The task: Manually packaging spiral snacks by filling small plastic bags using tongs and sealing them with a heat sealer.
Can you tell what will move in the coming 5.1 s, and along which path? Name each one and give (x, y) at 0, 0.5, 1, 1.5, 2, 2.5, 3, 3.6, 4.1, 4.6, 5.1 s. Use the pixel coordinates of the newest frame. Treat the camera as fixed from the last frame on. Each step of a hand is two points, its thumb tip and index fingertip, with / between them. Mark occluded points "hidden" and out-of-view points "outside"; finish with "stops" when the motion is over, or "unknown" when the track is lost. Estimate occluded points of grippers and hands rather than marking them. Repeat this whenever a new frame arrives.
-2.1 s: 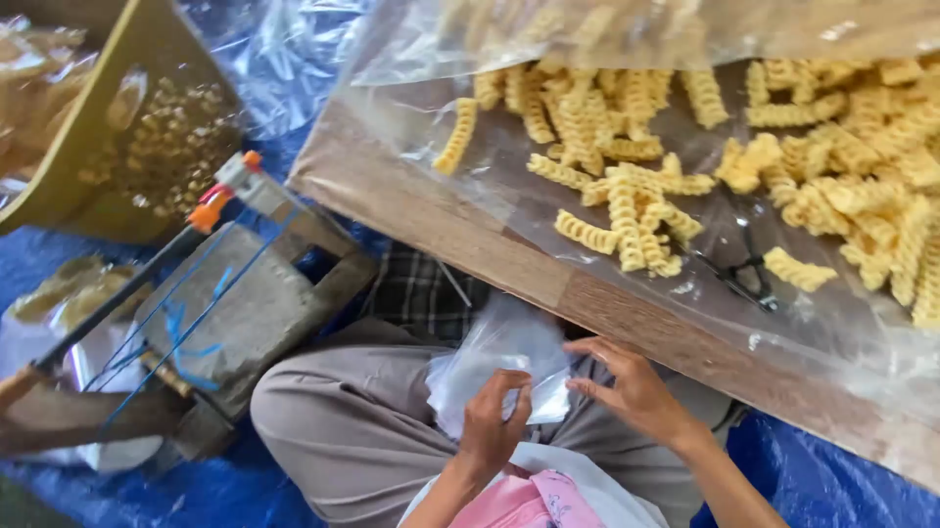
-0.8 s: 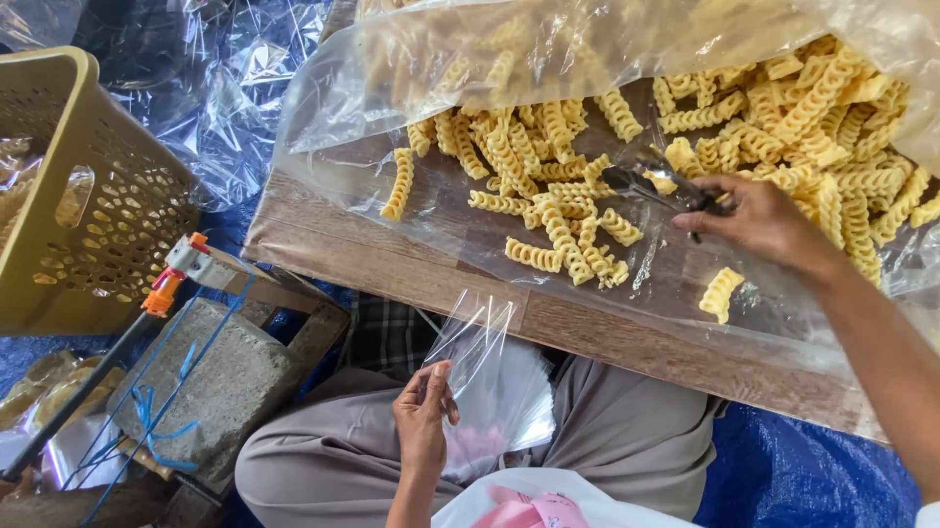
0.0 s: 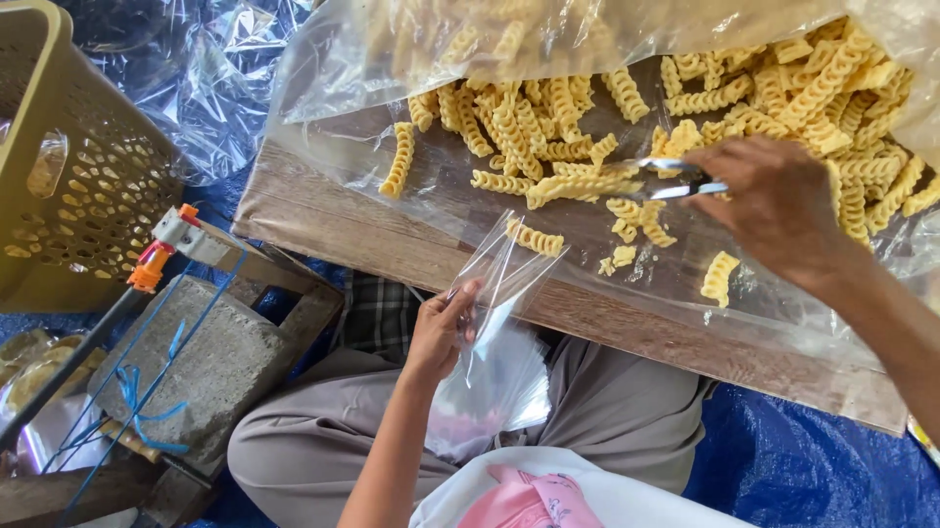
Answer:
metal tongs: (664, 179) (647, 190) (608, 185) (675, 120) (656, 176) (639, 128) (633, 124) (548, 206) (654, 151) (677, 124) (608, 165)
small clear plastic bag: (502, 279) (526, 265) (521, 273) (508, 245) (519, 267) (526, 251) (504, 274) (518, 300) (461, 284) (448, 267) (506, 256)
left hand: (470, 288)/(483, 286) (489, 271)/(505, 265) (472, 266)/(488, 259) (464, 238)/(479, 230) (484, 250)/(500, 238) (505, 240)/(506, 237) (499, 287)/(497, 260) (487, 317)/(495, 291) (419, 304)/(425, 295) (415, 276)/(433, 270) (477, 263)/(495, 254)
right hand: (690, 190)/(688, 159) (736, 181)/(685, 171) (633, 198)/(633, 166) (742, 141)/(721, 73) (717, 187)/(680, 125) (707, 132)/(684, 86) (650, 155)/(668, 102) (571, 259)/(582, 202) (682, 165)/(675, 127) (714, 128)/(709, 95) (720, 113)/(681, 109)

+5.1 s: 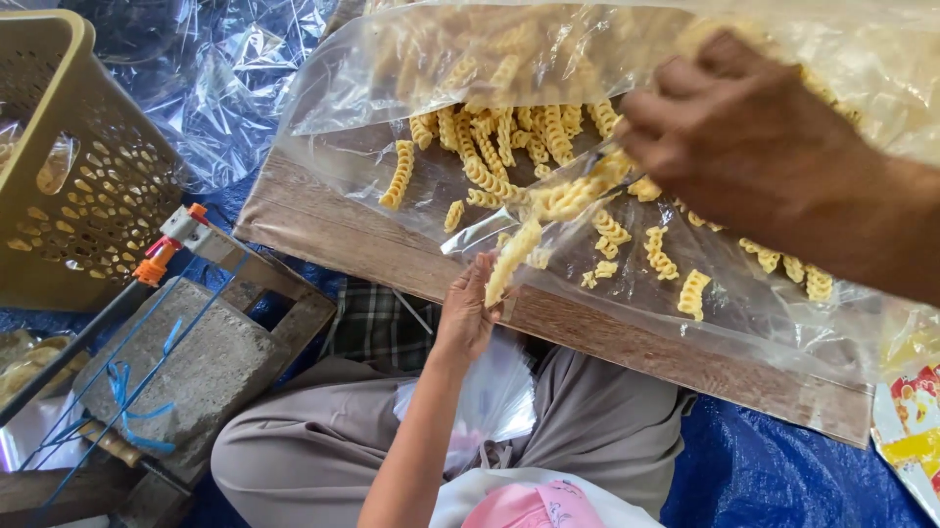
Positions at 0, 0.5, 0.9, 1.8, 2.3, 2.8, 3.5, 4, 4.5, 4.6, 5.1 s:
metal tongs: (605, 164) (688, 122) (736, 122) (714, 161) (688, 160) (639, 202) (673, 214) (694, 231) (694, 218) (721, 180) (692, 201)
small clear plastic bag: (507, 257) (517, 229) (529, 211) (549, 250) (474, 218) (459, 253) (510, 276) (546, 284) (540, 274) (506, 264) (511, 251)
left hand: (479, 261)/(496, 256) (475, 250)/(494, 212) (497, 253)/(499, 223) (497, 282)/(482, 243) (456, 280)/(496, 250) (446, 293)/(446, 264) (470, 306)/(492, 284) (494, 304)/(516, 283) (508, 296)/(540, 263) (477, 296)/(513, 255) (483, 293)/(492, 275)
right hand: (707, 125)/(672, 119) (753, 147)/(729, 71) (771, 157)/(770, 81) (772, 194)/(751, 148) (701, 204)/(701, 143) (656, 216)/(651, 194) (713, 225)/(712, 194) (722, 263)/(685, 210) (732, 248)/(695, 192) (748, 213)/(747, 160) (715, 214)/(722, 189)

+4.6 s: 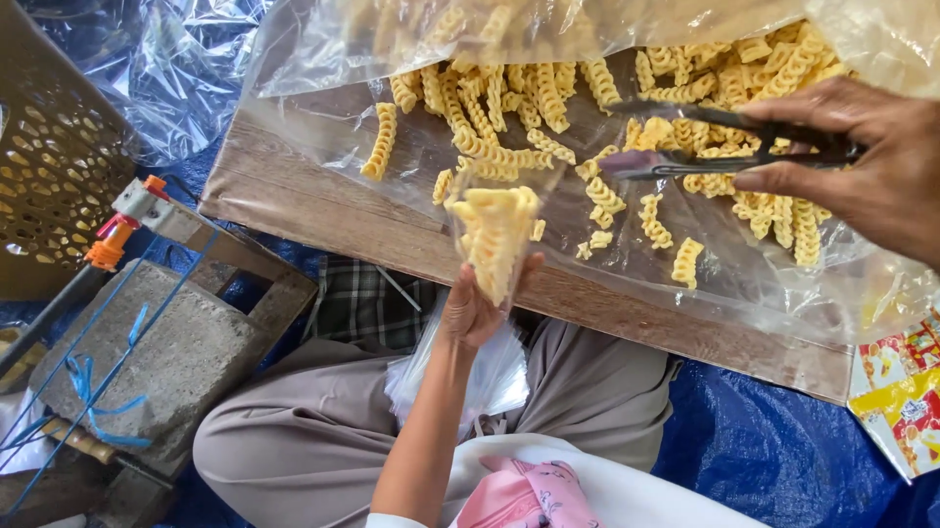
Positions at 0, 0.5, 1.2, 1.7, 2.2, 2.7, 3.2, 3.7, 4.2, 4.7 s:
metal tongs: (720, 141) (685, 164) (649, 180) (602, 211) (619, 232) stops
small clear plastic bag: (496, 235) (500, 222) (524, 229) (428, 202) (416, 264) (291, 346) (124, 416) (94, 404) (95, 385) (98, 403)
left hand: (467, 271)/(502, 225) (472, 266)/(481, 247) (483, 270)/(518, 244) (375, 246)/(421, 205) (383, 297)/(371, 223) (195, 340)/(231, 331) (30, 422)/(16, 396) outside outside (7, 419)/(11, 450)
right hand: (756, 174)/(756, 116) (713, 177)/(720, 150) (756, 179)/(702, 156) (605, 236)/(624, 180) (425, 199)/(425, 214) (305, 263)/(325, 284) (141, 347)/(114, 322) (80, 328)/(102, 328) (82, 308)/(98, 308) (80, 333)/(96, 332)

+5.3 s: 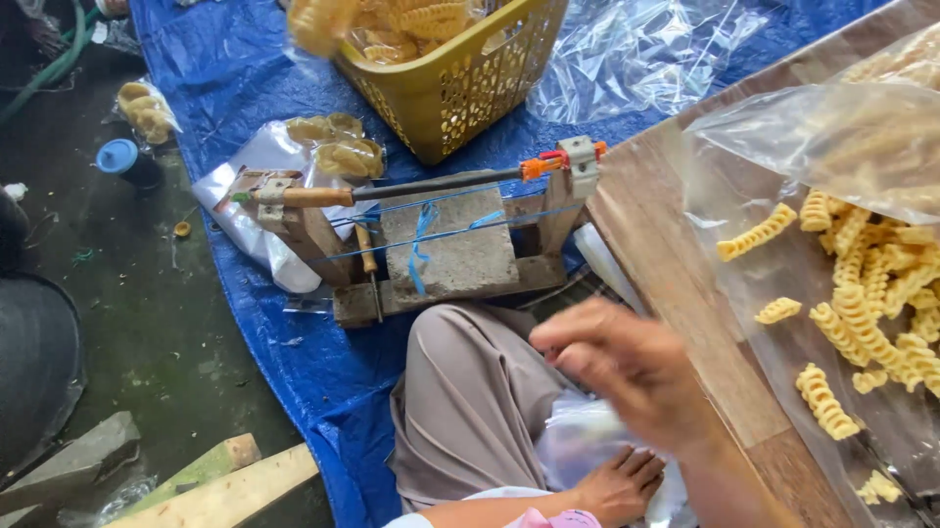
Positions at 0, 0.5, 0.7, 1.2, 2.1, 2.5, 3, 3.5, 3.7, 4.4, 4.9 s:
metal tongs: (889, 466) (889, 466) (889, 466) (884, 427) outside outside outside outside outside outside outside
small clear plastic bag: hidden hidden (767, 488) (752, 398) (749, 359) (788, 379) (772, 365) (821, 369) (872, 336) (814, 340) (836, 353)
left hand: (650, 491)/(659, 474) (686, 485)/(696, 473) (755, 502)/(754, 485) (718, 400)/(726, 383) (720, 347)/(723, 347) (781, 349)/(783, 355) (748, 338)/(751, 344) (819, 341)/(831, 350) (848, 317)/(845, 328) (780, 326)/(781, 331) (824, 317)/(822, 328)
right hand: (566, 363)/(546, 344) (714, 494)/(728, 448) (819, 506)/(818, 505) (878, 449)/outside outside outside outside outside outside outside outside

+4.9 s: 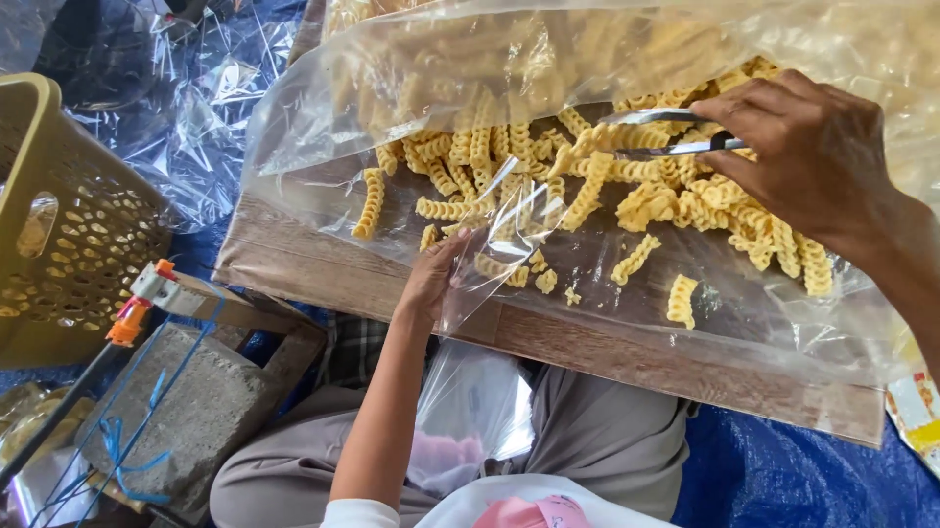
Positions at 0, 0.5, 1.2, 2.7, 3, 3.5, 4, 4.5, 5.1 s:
metal tongs: (673, 132) (710, 137) (645, 165) (707, 133) (691, 159) (706, 181) (643, 221) (639, 289) (698, 273)
small clear plastic bag: (496, 246) (502, 226) (511, 251) (548, 246) (562, 252) (592, 304) (538, 393) (548, 346) (549, 345)
left hand: (462, 233)/(479, 235) (476, 254)/(482, 248) (475, 242)/(490, 242) (509, 228)/(525, 228) (532, 221)/(546, 222) (546, 320)/(583, 284) (520, 428)/(539, 382) (541, 390)/(539, 343) (521, 377)/(521, 327)
right hand: (714, 143)/(707, 106) (748, 166)/(757, 94) (733, 127)/(703, 124) (746, 160)/(716, 94) (723, 199)/(694, 131) (744, 223)/(703, 150) (675, 221)/(652, 205) (693, 279)/(667, 286) (716, 291)/(741, 254)

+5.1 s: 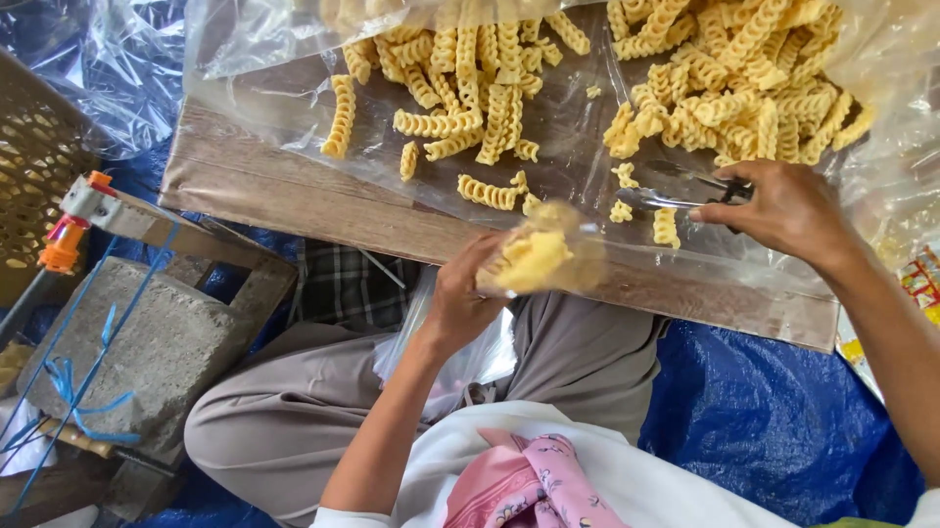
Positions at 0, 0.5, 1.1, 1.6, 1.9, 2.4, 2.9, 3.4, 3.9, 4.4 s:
metal tongs: (683, 191) (713, 134) (664, 181) (647, 236) (678, 181) (607, 190) (607, 190) (607, 190) hidden hidden
small clear plastic bag: (540, 257) (530, 221) (560, 403) (536, 268) (508, 255) (450, 232) (299, 295) (221, 378) (131, 411) (71, 415)
left hand: (511, 291)/(513, 237) (533, 265)/(505, 212) (562, 462)/(565, 407) (533, 322)/(520, 237) (514, 320)/(508, 247) (414, 229)/(392, 179) (224, 267)/(255, 243) (99, 352)/(122, 325) (20, 427)/(17, 405) outside
right hand: (701, 207)/(724, 172) (734, 165)/(745, 102) (676, 188)/(676, 168) (700, 230)/(641, 241) (655, 205)/(667, 134) (466, 170)/(460, 179) (309, 229)/(324, 245) (189, 258)/(210, 290) (130, 330)/(100, 334) (66, 352)/(88, 350)

